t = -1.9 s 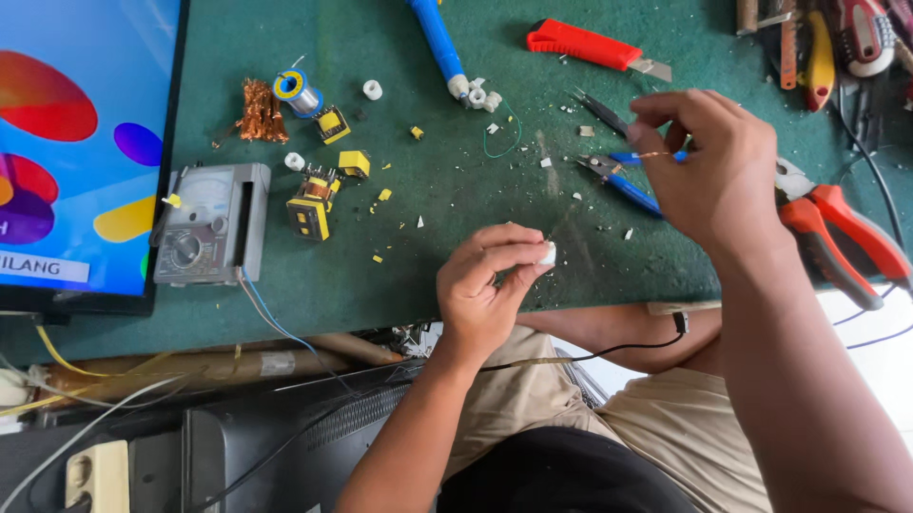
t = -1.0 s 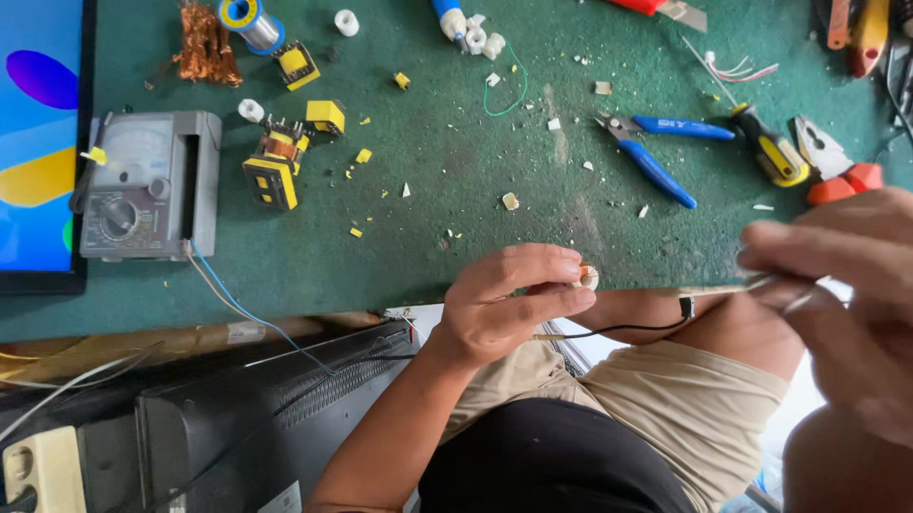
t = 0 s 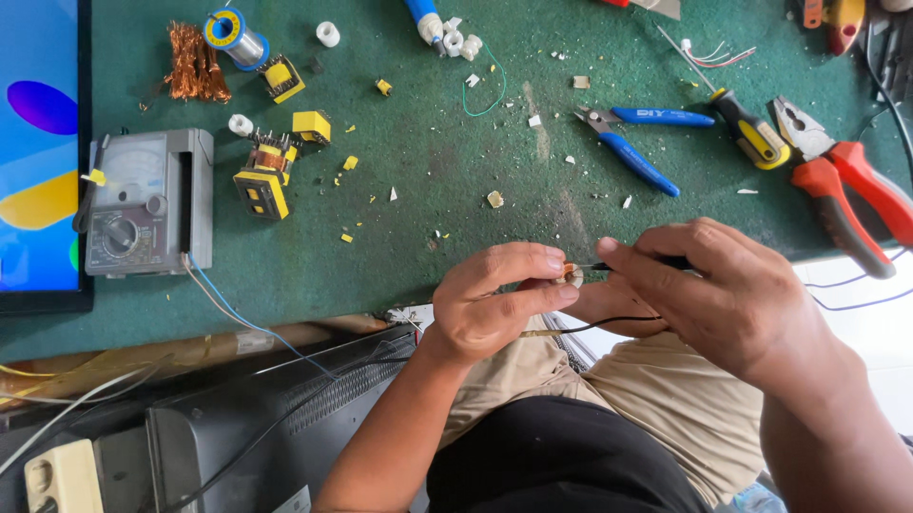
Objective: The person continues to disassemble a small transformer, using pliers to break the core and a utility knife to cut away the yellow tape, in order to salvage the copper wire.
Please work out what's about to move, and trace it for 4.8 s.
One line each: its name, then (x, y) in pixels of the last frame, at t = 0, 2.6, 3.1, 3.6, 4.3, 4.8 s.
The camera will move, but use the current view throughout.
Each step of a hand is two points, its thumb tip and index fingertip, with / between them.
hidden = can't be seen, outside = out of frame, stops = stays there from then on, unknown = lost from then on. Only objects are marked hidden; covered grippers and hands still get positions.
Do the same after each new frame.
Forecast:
small white ring core with copper wire: (571, 275) hidden (552, 245) (563, 239) (550, 231) hidden
black tweezers: (649, 264) (643, 104) stops
right hand: (632, 284)/(609, 248) (556, 175)/(551, 176) (586, 238)/(594, 237) (578, 233)/(581, 235) (572, 226)/(577, 212) (554, 250)/(570, 221)

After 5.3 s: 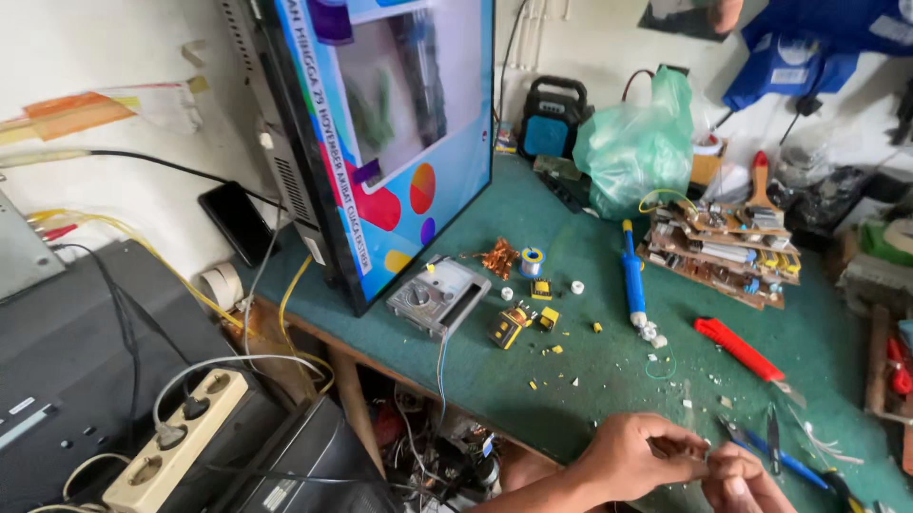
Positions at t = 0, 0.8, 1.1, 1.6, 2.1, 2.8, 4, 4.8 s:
small white ring core with copper wire: hidden hidden (700, 333) (716, 352) (704, 347) (717, 346) (700, 353) (685, 319)
left hand: (708, 467)/(706, 447) (713, 332)/(706, 335) (705, 344)/(706, 332) (715, 372)/(717, 350) (707, 364)/(708, 342) (719, 362)/(720, 339) (699, 359)/(713, 344) (692, 325)/(693, 316)
right hand: (734, 480)/(718, 470) (715, 343)/(714, 334) (723, 355)/(723, 347) (738, 351)/(735, 348) (744, 346)/(740, 344) (733, 353)/(731, 350) (714, 369)/(715, 365) (829, 343)/(835, 350)

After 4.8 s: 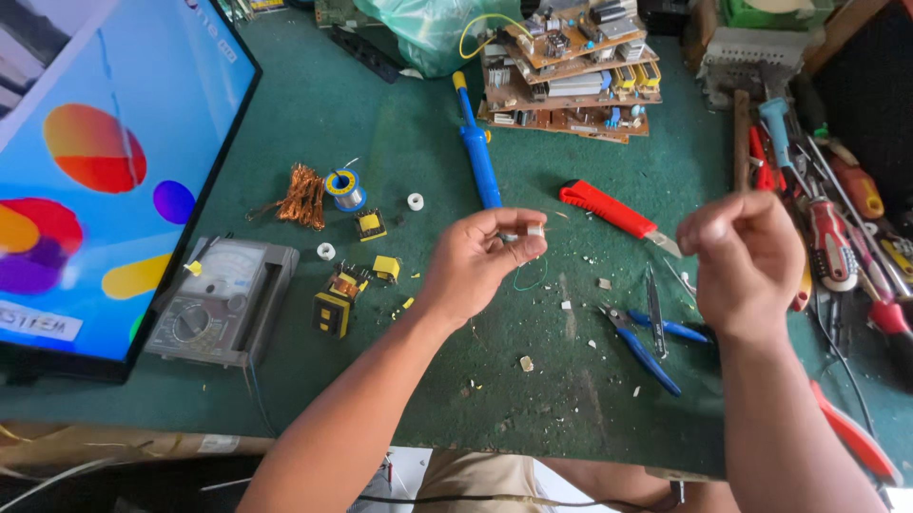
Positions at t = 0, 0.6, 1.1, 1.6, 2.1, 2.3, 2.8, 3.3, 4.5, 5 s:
small white ring core with copper wire: (534, 232) (557, 260) (559, 260) (555, 254) (567, 260) (560, 261) (561, 253) (564, 266) (558, 247) (545, 240)
left hand: (542, 242)/(543, 222) (565, 270)/(561, 248) (572, 276)/(567, 247) (561, 264)/(564, 243) (564, 278)/(558, 247) (571, 278)/(564, 249) (570, 269)/(547, 247) (559, 270)/(559, 251) (562, 261)/(562, 239) (555, 249)/(547, 229)
right hand: (699, 225)/(706, 229) (611, 256)/(607, 253) (600, 263)/(596, 258) (605, 259)/(599, 260) (597, 265)/(591, 263) (599, 270)/(596, 264) (607, 270)/(608, 259) (575, 290)/(579, 262) (698, 219)/(692, 210) (625, 252)/(649, 239)

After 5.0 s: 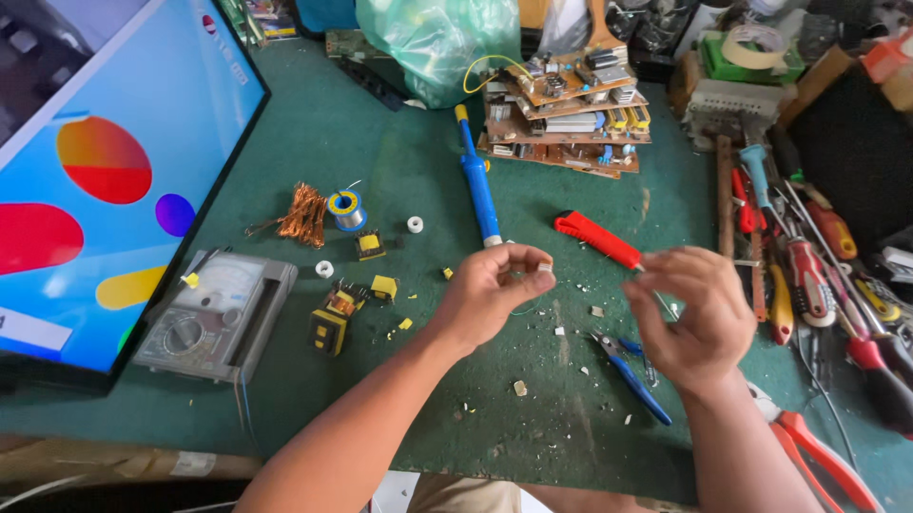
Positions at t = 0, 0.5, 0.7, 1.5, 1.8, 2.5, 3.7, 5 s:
small white ring core with copper wire: (544, 268) (561, 277) (565, 277) (568, 285) (567, 284) (565, 278) (553, 285) (554, 270)
left hand: (553, 277)/(546, 257) (562, 288)/(562, 266) (561, 289)/(561, 269) (571, 303)/(565, 275) (577, 302)/(568, 273) (573, 297)/(564, 268) (551, 293)/(562, 274) (561, 278)/(558, 257)
right hand: (622, 282)/(645, 271) (591, 289)/(588, 280) (599, 282)/(591, 278) (594, 290)/(589, 283) (589, 295)/(595, 290) (593, 292)/(594, 290) (564, 324)/(568, 306) (586, 302)/(602, 285)

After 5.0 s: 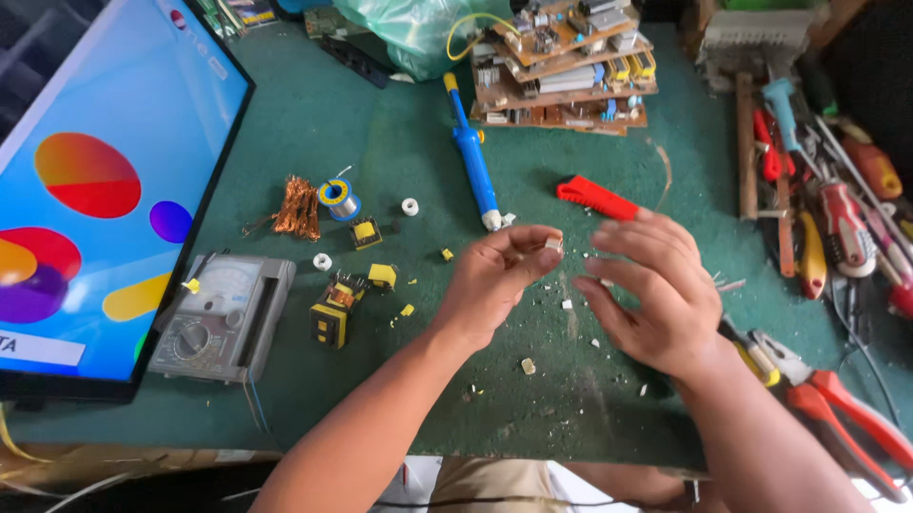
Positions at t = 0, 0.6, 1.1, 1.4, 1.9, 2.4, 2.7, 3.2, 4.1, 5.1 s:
small white ring core with copper wire: (552, 245) (572, 263) (560, 253) (570, 261) (576, 265) (566, 255) (560, 263) (554, 262) (527, 256) (556, 259)
left hand: (559, 253)/(556, 231) (565, 270)/(566, 249) (564, 263)/(562, 238) (570, 276)/(565, 246) (584, 284)/(573, 250) (580, 275)/(551, 241) (571, 269)/(559, 246) (551, 265)/(553, 255) (543, 256)/(542, 248) (559, 274)/(558, 247)
right hand: (584, 278)/(599, 259) (593, 269)/(598, 280) (593, 272)/(591, 262) (590, 267)/(590, 267) (598, 267)/(604, 257) (605, 264)/(612, 250) (580, 277)/(586, 249) (566, 294)/(579, 282) (605, 293)/(584, 279) (594, 270)/(591, 258)

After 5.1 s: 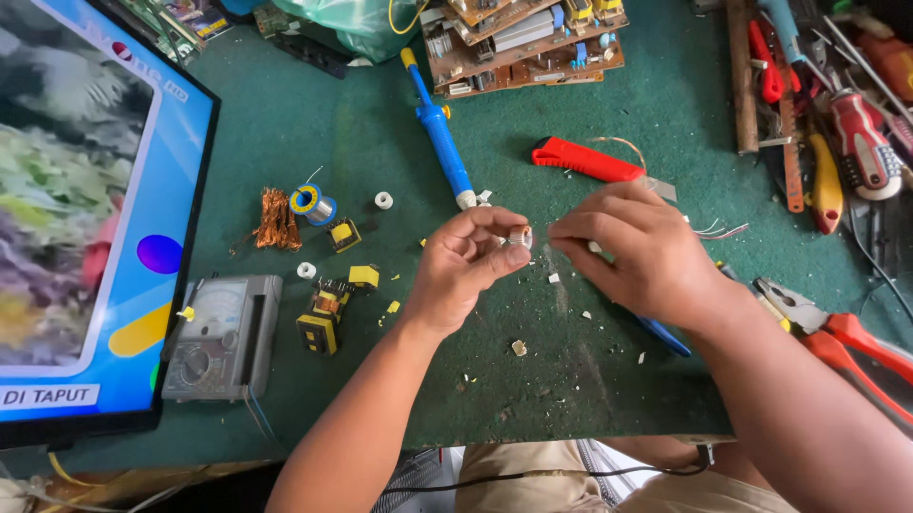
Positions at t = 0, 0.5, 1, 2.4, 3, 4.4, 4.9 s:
small white ring core with copper wire: (521, 237) (529, 242) (527, 237) (517, 239) (496, 239) (522, 244) (520, 232)
left hand: (525, 253)/(521, 224) (536, 261)/(532, 233) (536, 257)/(532, 227) (524, 241)/(525, 224) (504, 239)/(505, 227) (536, 258)/(538, 230) (530, 247)/(526, 222)
right hand: (555, 246)/(549, 234) (547, 247)/(543, 245) (554, 242)/(564, 226) (549, 267)/(555, 260) (553, 271)/(542, 255) (576, 258)/(578, 221) (560, 239)/(559, 247)

